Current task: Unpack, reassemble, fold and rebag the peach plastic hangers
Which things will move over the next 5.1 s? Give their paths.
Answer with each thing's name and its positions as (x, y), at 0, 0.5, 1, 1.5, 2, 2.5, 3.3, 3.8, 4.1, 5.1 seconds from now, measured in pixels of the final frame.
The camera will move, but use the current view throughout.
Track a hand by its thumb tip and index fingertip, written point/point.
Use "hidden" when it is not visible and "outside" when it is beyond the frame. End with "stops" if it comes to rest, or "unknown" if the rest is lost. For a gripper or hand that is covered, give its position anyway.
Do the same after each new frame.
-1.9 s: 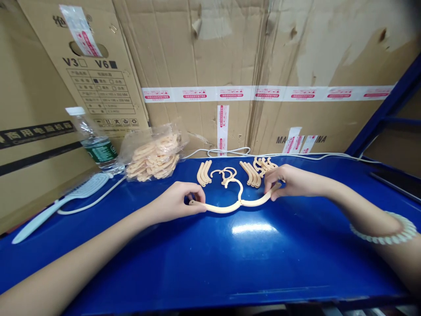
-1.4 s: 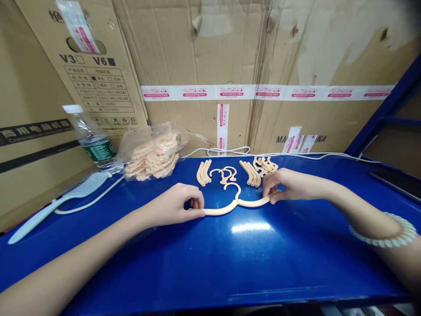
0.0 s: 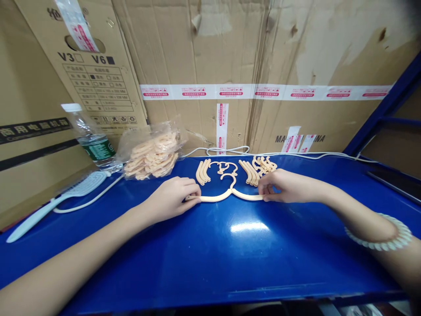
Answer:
left hand: (201, 198)/(198, 201) (203, 197)/(200, 199) (202, 196)/(201, 199) (202, 196)/(200, 199) (202, 197)/(200, 200) (202, 197)/(201, 200) (189, 183)/(198, 183) (194, 185)/(202, 181) (193, 186)/(204, 181) (195, 185)/(202, 186)
right hand: (266, 199)/(264, 202) (268, 198)/(268, 200) (269, 197)/(269, 199) (268, 195)/(267, 197) (268, 194)/(267, 196) (268, 194)/(268, 197) (272, 188)/(270, 192) (269, 185)/(265, 188) (265, 182)/(264, 185) (239, 175)/(232, 171)

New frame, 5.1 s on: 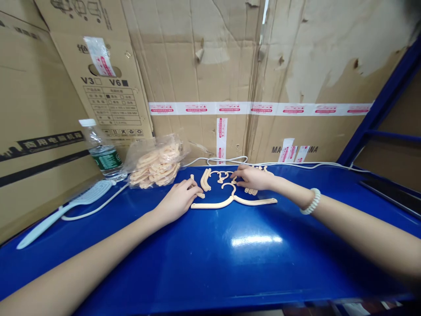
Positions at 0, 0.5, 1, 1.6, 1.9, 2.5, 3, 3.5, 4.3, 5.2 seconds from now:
peach hanger arm: (195, 187) (192, 183) (215, 194) (208, 199) (203, 199) (204, 209) (207, 206) (204, 198) (202, 195) (199, 194)
peach hanger hook: (233, 176) (237, 172) (238, 170) (241, 175) (241, 179) (237, 185) (239, 189) (237, 193) (222, 186) (220, 186)
peach hanger arm: (245, 179) (245, 179) (245, 179) (245, 179) (245, 179) (245, 179) (245, 179) (245, 179) (243, 176) (237, 171)
left hand: (196, 193)/(203, 194) (194, 188)/(200, 191) (216, 206)/(217, 202) (220, 211)/(215, 206) (216, 208)/(215, 212) (219, 213)/(223, 218) (223, 216)/(223, 220) (219, 207)/(212, 202) (227, 212)/(218, 207) (224, 211)/(216, 207)
right hand: (238, 184)/(231, 180) (237, 175)/(236, 175) (244, 174)/(241, 170) (236, 197)/(235, 187) (233, 201)/(235, 200) (229, 205)/(234, 208) (227, 210)/(236, 210) (223, 214)/(233, 213) (245, 191)/(242, 191) (247, 170)/(246, 171)

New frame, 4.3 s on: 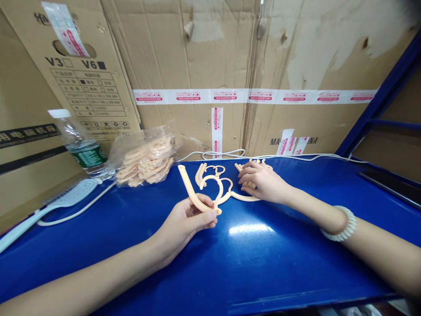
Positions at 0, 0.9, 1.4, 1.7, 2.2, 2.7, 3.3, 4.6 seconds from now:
peach hanger hook: (218, 184) (216, 185) (215, 186) (215, 186) (214, 187) (210, 200) (209, 206) (208, 203)
peach hanger arm: (241, 171) (235, 166) (225, 176) (225, 177) (229, 172) (231, 188) (234, 200) (226, 199)
left hand: (223, 213)/(213, 207) (220, 212)/(212, 207) (221, 214)/(211, 207) (222, 215)/(211, 207) (222, 215)/(212, 209) (223, 221)/(214, 217) (220, 228)/(215, 222) (212, 229)/(209, 222)
right hand: (243, 187)/(240, 187) (246, 165)/(245, 166) (243, 175)/(246, 172) (241, 180)/(244, 170) (236, 194)/(233, 175) (223, 212)/(221, 204) (220, 224)/(216, 218) (216, 228)/(214, 217)

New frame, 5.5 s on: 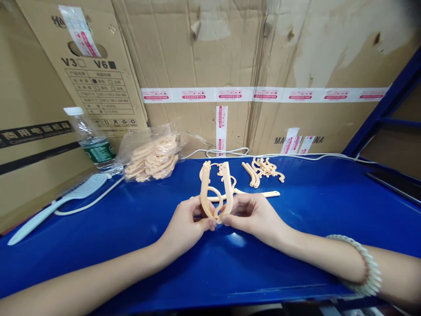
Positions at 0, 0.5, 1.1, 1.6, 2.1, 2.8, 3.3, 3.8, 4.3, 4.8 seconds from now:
peach hanger arm: (205, 196) (200, 182) (195, 186) (203, 186) (215, 209) (214, 198) (213, 199) (210, 196) stops
peach hanger hook: (218, 196) (210, 180) (209, 184) (241, 169) (237, 183) (236, 180) (236, 179) (233, 177) stops
peach hanger arm: (229, 194) (238, 201) (239, 214) (257, 201) (260, 209) (255, 199) (256, 199) (252, 196) stops
left hand: (222, 224)/(219, 213) (210, 188)/(209, 194) (206, 184)/(202, 182) (205, 186)/(195, 182) (209, 210)/(209, 215) (206, 200)/(208, 205) (203, 202)/(211, 191) (200, 197)/(203, 197) (201, 199)/(208, 180) (195, 199)/(205, 189)
right hand: (218, 225)/(224, 218) (256, 201)/(251, 196) (262, 216)/(260, 218) (282, 202)/(278, 203) (280, 208)/(280, 202) (276, 198)/(275, 197) (271, 199)/(266, 191) (265, 195)/(267, 194) (270, 196)/(266, 193) (272, 195)/(269, 194)

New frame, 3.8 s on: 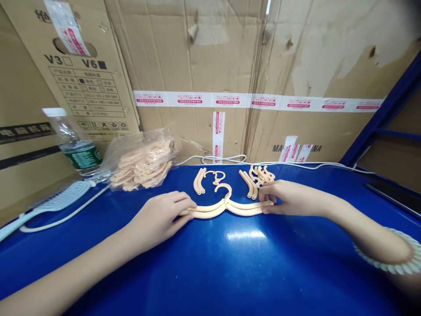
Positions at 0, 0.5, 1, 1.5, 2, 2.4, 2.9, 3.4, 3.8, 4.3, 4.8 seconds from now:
peach hanger arm: (195, 182) (195, 182) (195, 182) (195, 182) (195, 182) (194, 180) (187, 185) (198, 189) (200, 206) (190, 215) (190, 224)
peach hanger hook: (211, 173) (211, 173) (211, 173) (211, 173) (211, 173) (211, 173) (218, 170) (237, 183) (230, 209) (241, 195) (233, 199)
left hand: (192, 212)/(195, 212) (193, 214)/(202, 192) (187, 215)/(198, 203) (186, 196)/(192, 191) (184, 193)/(199, 186) (183, 194)/(201, 189) (187, 195)/(193, 198) (195, 194)/(201, 200) (212, 218)/(196, 205) (214, 222)/(200, 218) (213, 229)/(207, 240)
right hand: (264, 210)/(266, 209) (269, 211)/(265, 207) (272, 210)/(268, 208) (263, 183)/(263, 187) (233, 180)/(228, 182) (219, 181)/(211, 181) (219, 173)/(216, 171) (242, 189)/(235, 186) (233, 208)/(224, 209) (229, 217)/(230, 215) (226, 218)/(222, 223)

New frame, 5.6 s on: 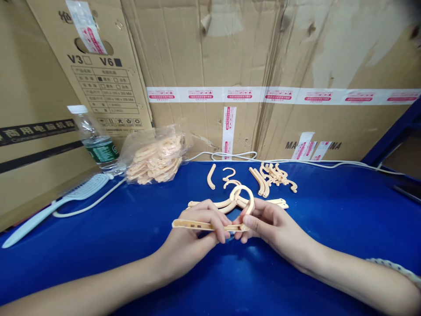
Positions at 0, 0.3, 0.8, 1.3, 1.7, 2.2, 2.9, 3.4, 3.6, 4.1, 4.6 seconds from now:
peach hanger arm: (207, 226) (209, 227) (206, 219) (210, 207) (205, 206) (200, 202) (199, 204) stops
peach hanger hook: (249, 197) (251, 200) (253, 203) (248, 205) (225, 195) (229, 190) (227, 195) (215, 210) stops
peach hanger arm: (259, 181) (259, 181) (259, 181) (259, 181) (259, 181) (260, 179) (244, 182) (251, 196) (251, 197) (250, 201) (246, 209)
left hand: (228, 230)/(225, 247) (228, 231)/(225, 249) (233, 229)/(225, 228) (234, 230)/(224, 211) (234, 225)/(222, 214) (233, 219)/(223, 212) (233, 225)/(224, 218) (234, 229)/(222, 217) (236, 231)/(223, 219) (236, 233)/(226, 223) (233, 233)/(220, 223)
right hand: (240, 222)/(242, 220) (241, 218)/(244, 221) (238, 220)/(242, 225) (234, 233)/(238, 230) (260, 178)/(255, 178) (258, 185)/(255, 186) (253, 192)/(257, 184) (241, 221)/(240, 209) (240, 223)/(238, 210) (237, 225)/(238, 217) (236, 238)/(241, 229)

